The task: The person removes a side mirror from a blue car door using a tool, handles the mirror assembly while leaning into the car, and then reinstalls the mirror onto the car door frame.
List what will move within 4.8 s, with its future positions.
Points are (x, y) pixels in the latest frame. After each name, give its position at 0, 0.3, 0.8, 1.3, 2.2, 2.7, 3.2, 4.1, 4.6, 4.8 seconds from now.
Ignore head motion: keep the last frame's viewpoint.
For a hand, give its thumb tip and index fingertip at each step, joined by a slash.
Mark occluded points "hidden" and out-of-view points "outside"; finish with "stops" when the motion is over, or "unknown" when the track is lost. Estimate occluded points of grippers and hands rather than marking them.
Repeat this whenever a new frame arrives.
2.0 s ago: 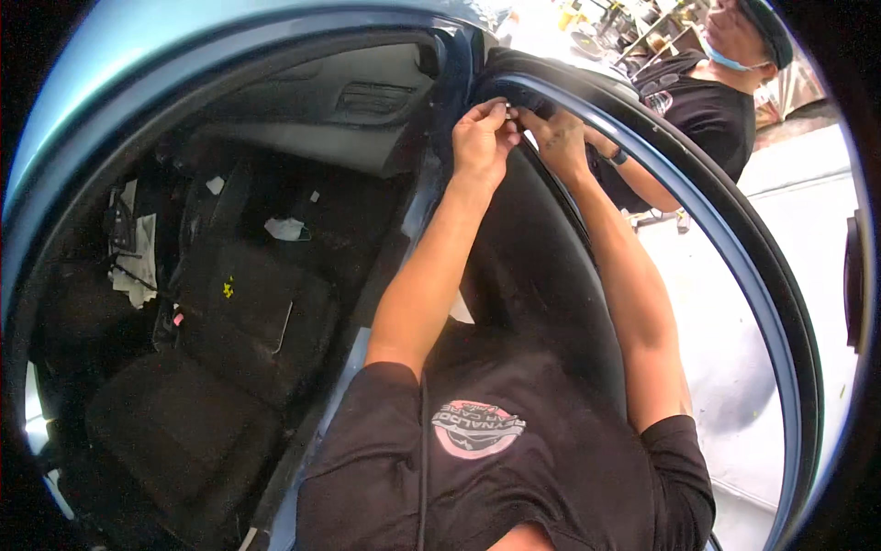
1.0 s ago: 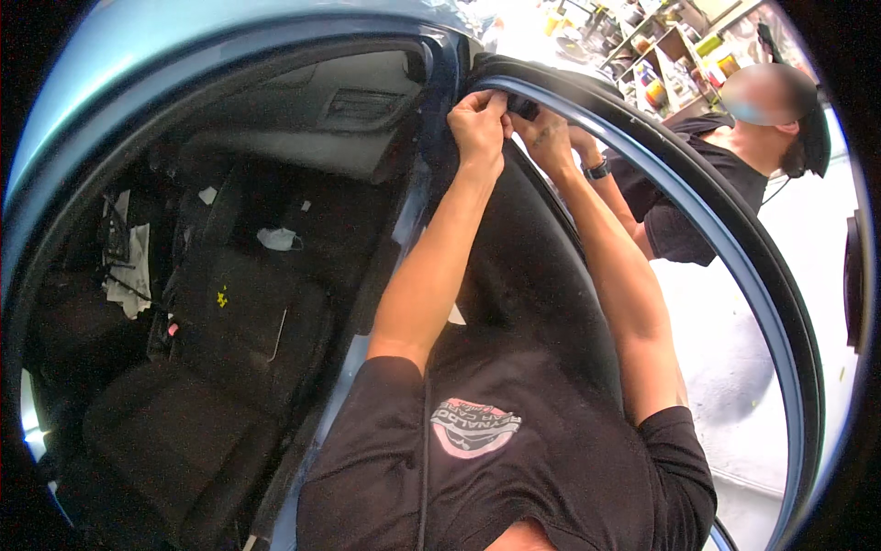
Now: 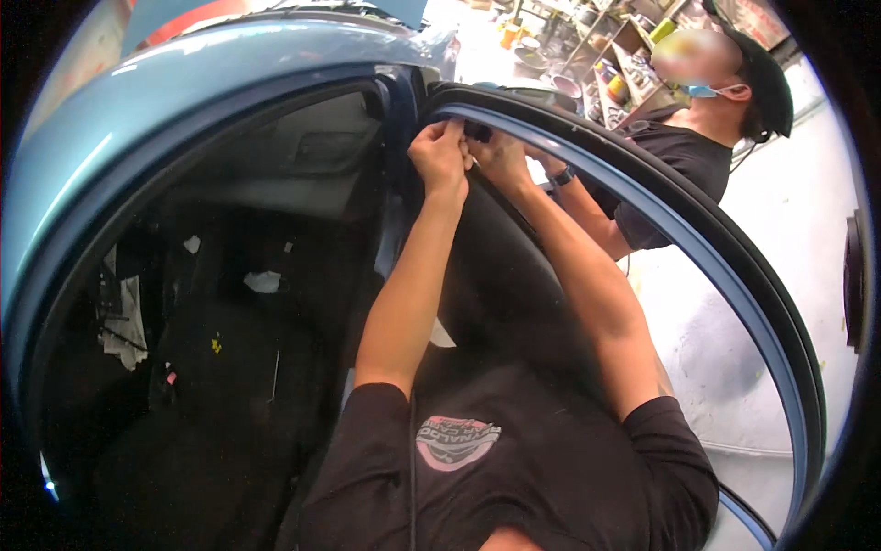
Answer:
left hand: (460, 117)/(456, 124) (464, 118)/(460, 116) (467, 119)/(465, 123) (465, 118)/(463, 125) (459, 124)/(456, 135) (463, 112)/(462, 119) (464, 119)/(465, 123) (418, 155)/(422, 160) (424, 150)/(432, 156) (433, 143)/(441, 148)

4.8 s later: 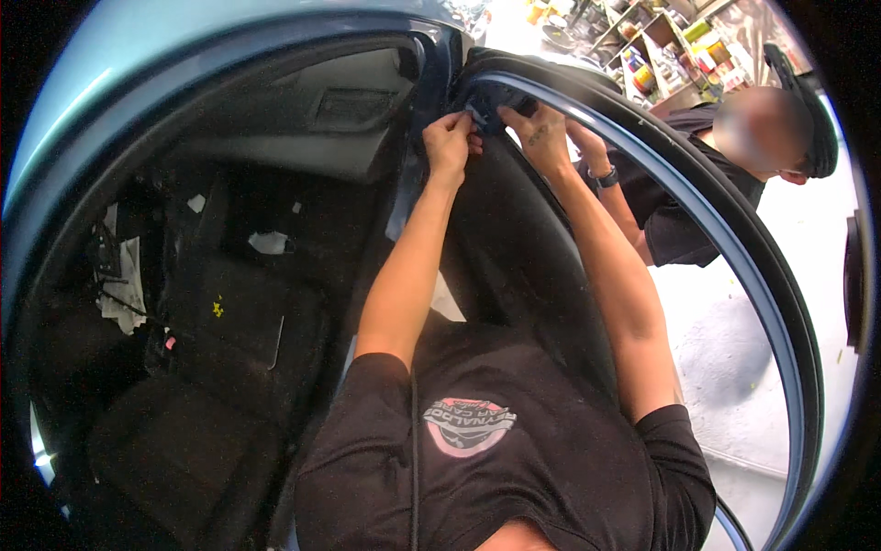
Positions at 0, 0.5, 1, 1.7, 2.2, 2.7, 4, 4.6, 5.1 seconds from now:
blue side mirror: hidden (573, 62) (582, 75) (582, 72) (581, 74) (584, 77) (585, 79) (587, 84) (586, 86)
left hand: (470, 114)/(477, 120) (479, 112)/(479, 112) (486, 121)/(483, 119) (481, 118)/(476, 120) (480, 121)/(481, 116) (465, 137)/(469, 127) (467, 101)/(469, 105) stops

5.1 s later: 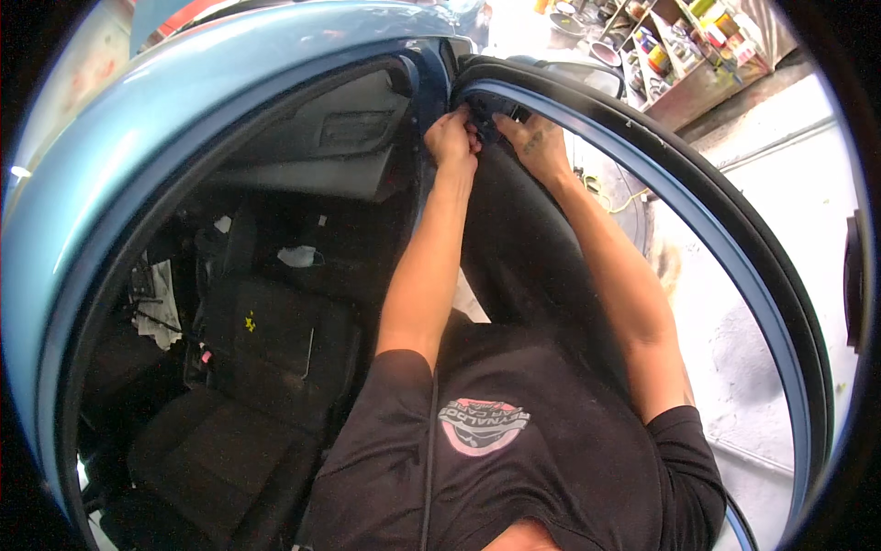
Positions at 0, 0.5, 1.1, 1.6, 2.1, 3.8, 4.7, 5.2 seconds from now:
left hand: (466, 107)/(468, 114) (470, 109)/(472, 114) (475, 112)/(470, 120) (473, 111)/(460, 120) (472, 117)/(461, 125) (309, 360)/(309, 358) (319, 359)/(319, 354) (318, 358)/(315, 354)
right hand: (498, 118)/(508, 107) (500, 118)/(509, 107) (504, 131)/(514, 117) (512, 128)/(506, 118) (513, 131)/(507, 123) (535, 85)/(537, 74) (538, 102)/(538, 88) (523, 110)/(525, 108)

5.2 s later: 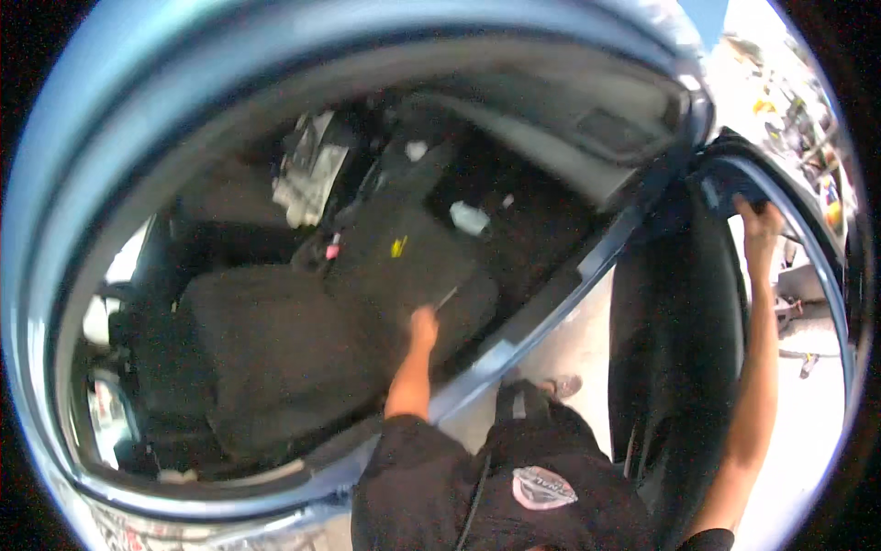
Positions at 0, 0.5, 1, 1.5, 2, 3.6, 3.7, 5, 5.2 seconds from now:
blue car door with black window seal: (702, 351) (702, 351) (702, 351) (725, 355) (732, 351) (747, 329) (747, 329) (735, 352) (739, 322)
blue side mirror: hidden (792, 209) (794, 201) (805, 196) stops
left hand: (432, 317)/(431, 313) (494, 282)/(496, 282) (655, 199)/(659, 198) (708, 142)/(710, 138) (714, 150)/(713, 147) (724, 159)/(719, 156) (725, 159)/(721, 156) (711, 163)/(708, 152) (708, 167)/(706, 156)
right hand: (739, 201)/(740, 199) (721, 203)/(736, 193) (722, 209)/(732, 197) (755, 229)/(751, 216) (771, 139)/(769, 132) (751, 142)/(742, 143) (752, 143)/(742, 143) (751, 164)/(741, 158) (750, 144)/(740, 133)

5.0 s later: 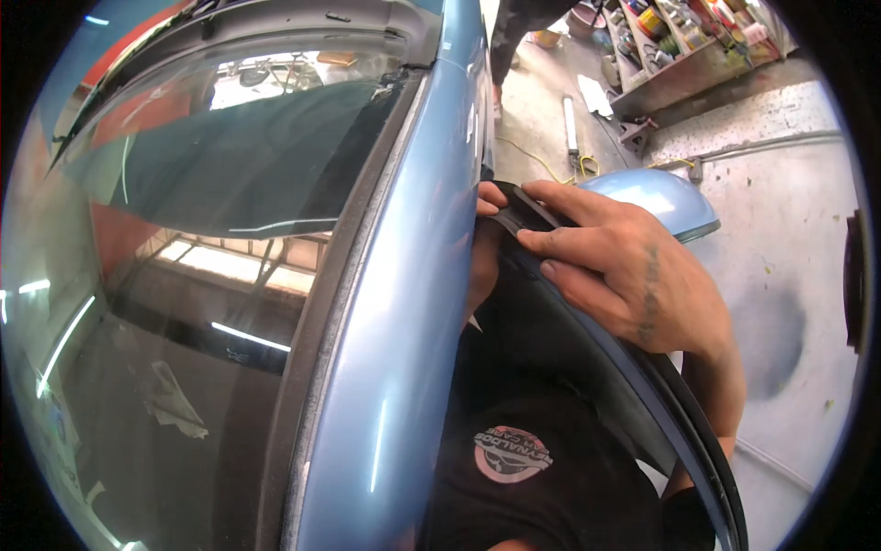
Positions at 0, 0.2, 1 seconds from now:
blue car door with black window seal: (606, 365) (601, 343) (605, 368)
left hand: (494, 222)/(484, 208) (491, 211)/(484, 199) (474, 206)/(473, 196)
right hand: (559, 271)/(541, 243) (551, 224)/(528, 192) (524, 248)/(516, 220)

